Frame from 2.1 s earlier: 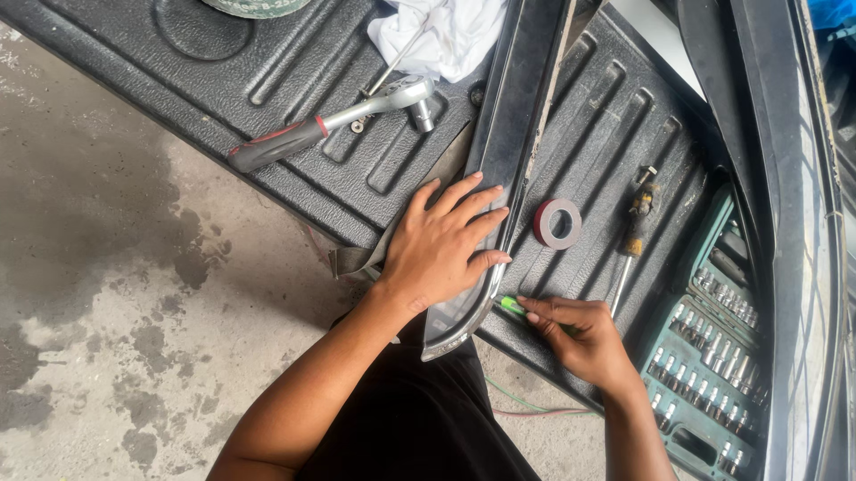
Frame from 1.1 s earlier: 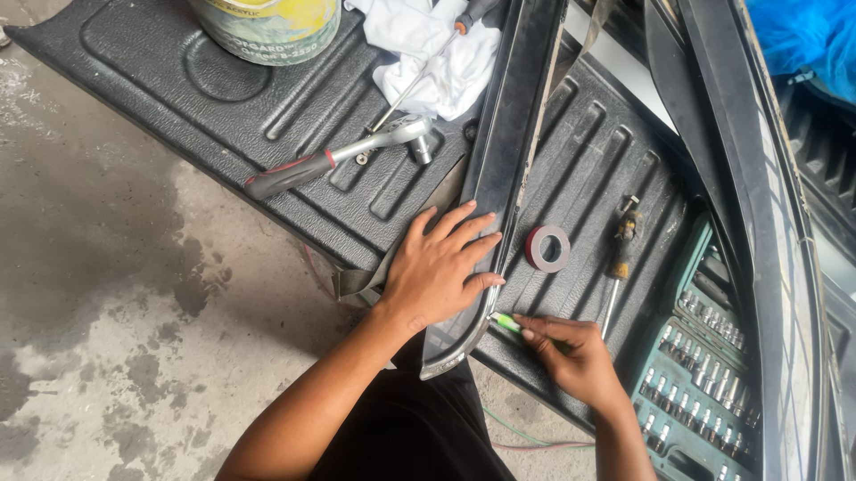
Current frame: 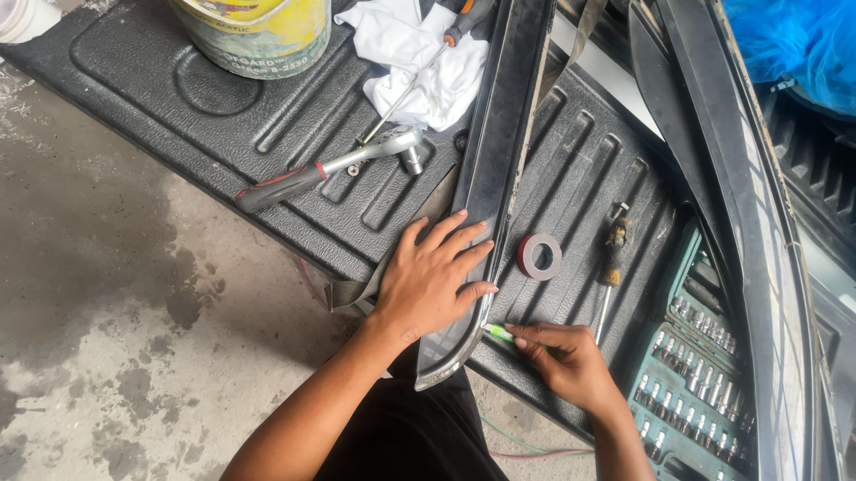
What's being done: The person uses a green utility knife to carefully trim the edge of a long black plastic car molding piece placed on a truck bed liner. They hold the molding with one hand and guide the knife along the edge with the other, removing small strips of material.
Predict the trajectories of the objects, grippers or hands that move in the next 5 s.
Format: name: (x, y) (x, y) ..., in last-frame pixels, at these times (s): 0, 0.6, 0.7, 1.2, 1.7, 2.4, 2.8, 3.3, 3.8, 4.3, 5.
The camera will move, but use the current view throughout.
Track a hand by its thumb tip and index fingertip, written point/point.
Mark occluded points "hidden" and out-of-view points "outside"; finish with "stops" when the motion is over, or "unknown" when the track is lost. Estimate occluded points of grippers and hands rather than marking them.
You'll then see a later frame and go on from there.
green utility knife: (511, 337) (513, 346) (524, 329) (554, 317) stops
right hand: (518, 343)/(508, 328) (519, 347)/(506, 337) (528, 334)/(519, 317) (490, 344)/(513, 314) (463, 347)/(484, 327) (488, 346)/(493, 346) (486, 379)/(506, 389) (440, 385)/(488, 326) (445, 386)/(469, 346) (427, 386)/(431, 374) (533, 333)/(553, 315)

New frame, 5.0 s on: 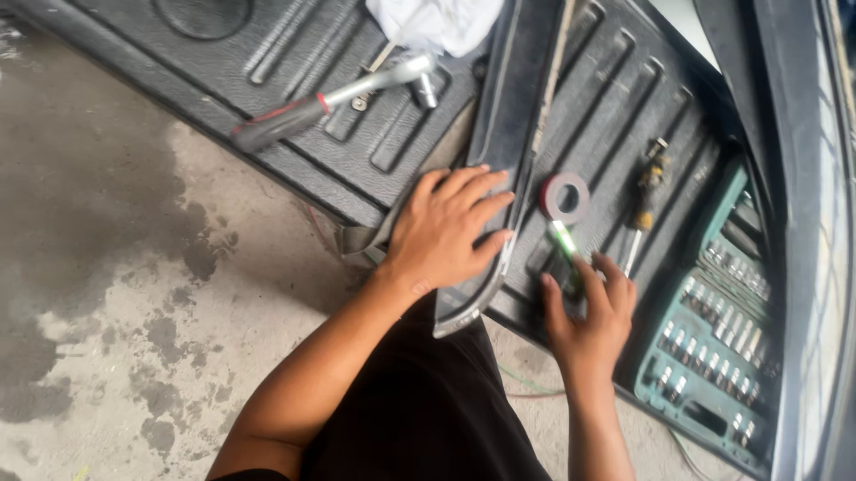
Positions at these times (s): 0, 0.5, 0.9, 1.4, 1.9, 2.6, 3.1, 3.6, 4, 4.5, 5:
green utility knife: (571, 253) (577, 274) (519, 286) (502, 313) (544, 312) (504, 340) (517, 340) (484, 329) (497, 345) (512, 368) (505, 328)
long black plastic molding with hooked end: (519, 67) (507, 69) (507, 59) (504, 60) (488, 56) (502, 46) (519, 12) (511, 27) (508, 10) (526, 9) (523, 10)
left hand: (507, 235)/(503, 194) (482, 237)/(480, 204) (481, 223)/(480, 193) (444, 228)/(445, 212) (422, 237)/(400, 202) (444, 251)/(431, 274) (458, 258)/(440, 268) (465, 262)/(425, 277) (486, 269)/(445, 275) (509, 268)/(500, 247) (510, 271)/(524, 226)
right hand: (551, 281)/(573, 262) (555, 290)/(561, 276) (494, 250)/(522, 234) (473, 264)/(492, 241) (507, 289)/(528, 263) (472, 333)/(489, 298) (488, 337)/(507, 317) (452, 335)/(472, 304) (468, 356)/(486, 336) (481, 358)/(489, 353) (469, 325)/(503, 306)

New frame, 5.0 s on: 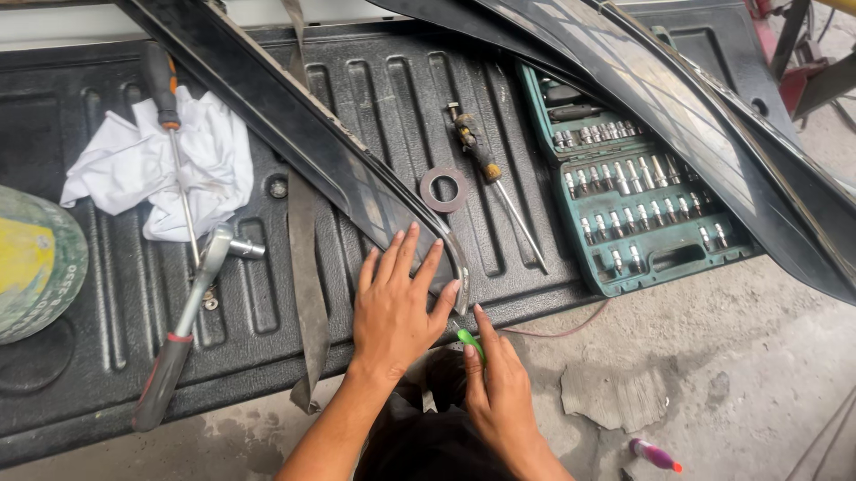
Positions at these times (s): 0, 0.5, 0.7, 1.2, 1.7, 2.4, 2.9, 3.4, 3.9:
green utility knife: (473, 347) (469, 335) (471, 336) (474, 334) (478, 330) (474, 327) (483, 324) stops
left hand: (456, 284)/(435, 241) (455, 283)/(437, 243) (456, 286)/(439, 246) (456, 285)/(440, 247) (439, 279)/(444, 249) stops
right hand: (469, 346)/(480, 308) (472, 343)/(471, 310) (473, 344)/(471, 310) (475, 340)/(472, 306) (480, 337)/(474, 304) stops

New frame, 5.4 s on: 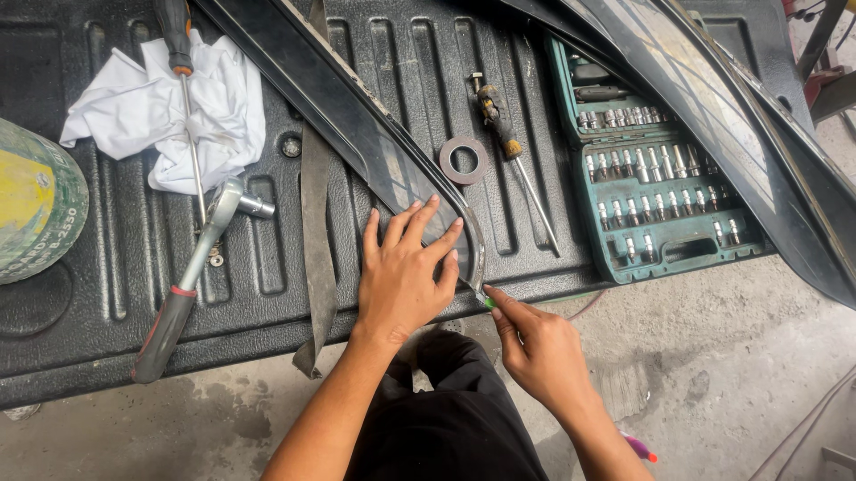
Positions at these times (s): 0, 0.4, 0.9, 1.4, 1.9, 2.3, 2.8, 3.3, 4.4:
long black plastic molding with hooked end: (294, 71) (295, 73) (294, 72) (293, 63) (291, 62) (284, 62) (275, 61) stops
left hand: (452, 256)/(458, 227) (453, 256)/(458, 227) (451, 258)/(459, 226) (452, 250)/(459, 222) (462, 264)/(464, 254) (471, 281)/(476, 270) (470, 281)/(470, 277) stops

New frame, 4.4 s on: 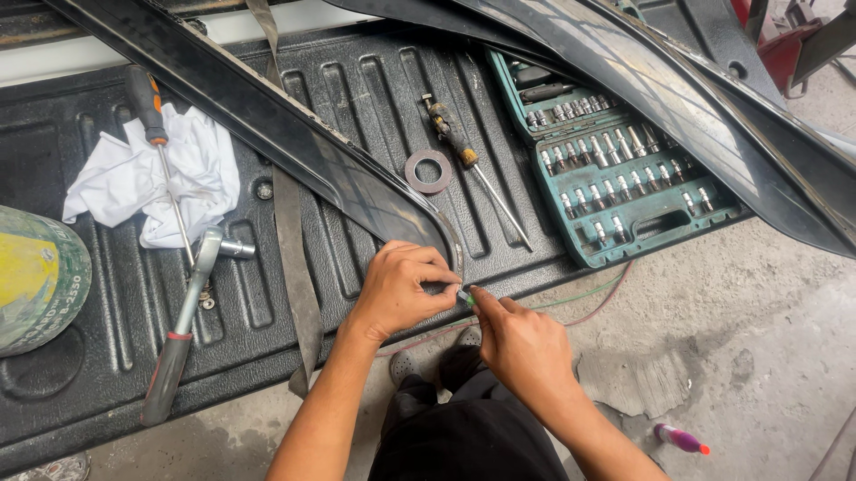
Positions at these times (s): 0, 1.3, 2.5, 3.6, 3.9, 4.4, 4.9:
right hand: (480, 313)/(476, 291) (478, 310)/(474, 290) (493, 307)/(481, 276) (487, 307)/(481, 286) (490, 305)/(481, 282) (484, 313)/(483, 299) (481, 310)/(494, 308)

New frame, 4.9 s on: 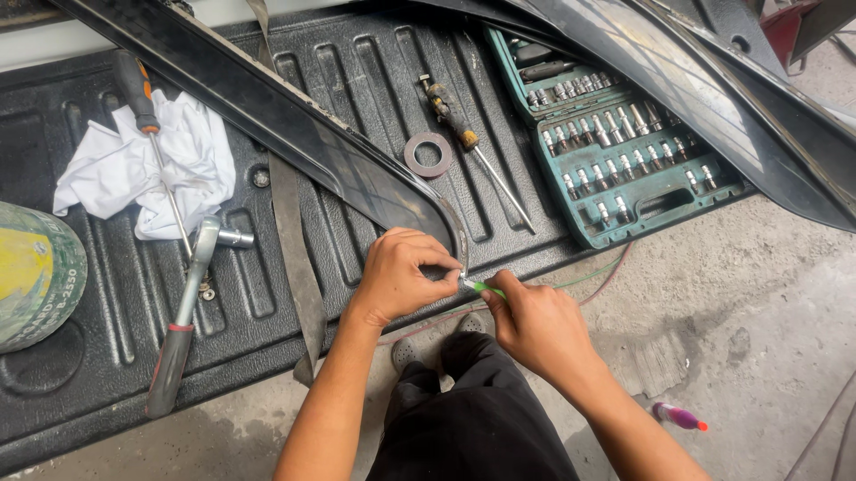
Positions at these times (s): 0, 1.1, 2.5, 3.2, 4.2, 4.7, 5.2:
green utility knife: (490, 291) (476, 281) (482, 286) (482, 288) (500, 300) (488, 313) (489, 315)
left hand: (455, 274)/(453, 269) (448, 270)/(448, 261) (452, 270)/(452, 263) (453, 265)/(453, 258) (464, 285)/(455, 267) (451, 275)/(447, 270) (440, 277)/(431, 278)
right hand: (484, 295)/(496, 293) (475, 291)/(483, 282) (477, 289)/(481, 285) (473, 287)/(483, 281) (501, 306)/(497, 303) (489, 319)/(486, 313) (491, 321)/(487, 315)

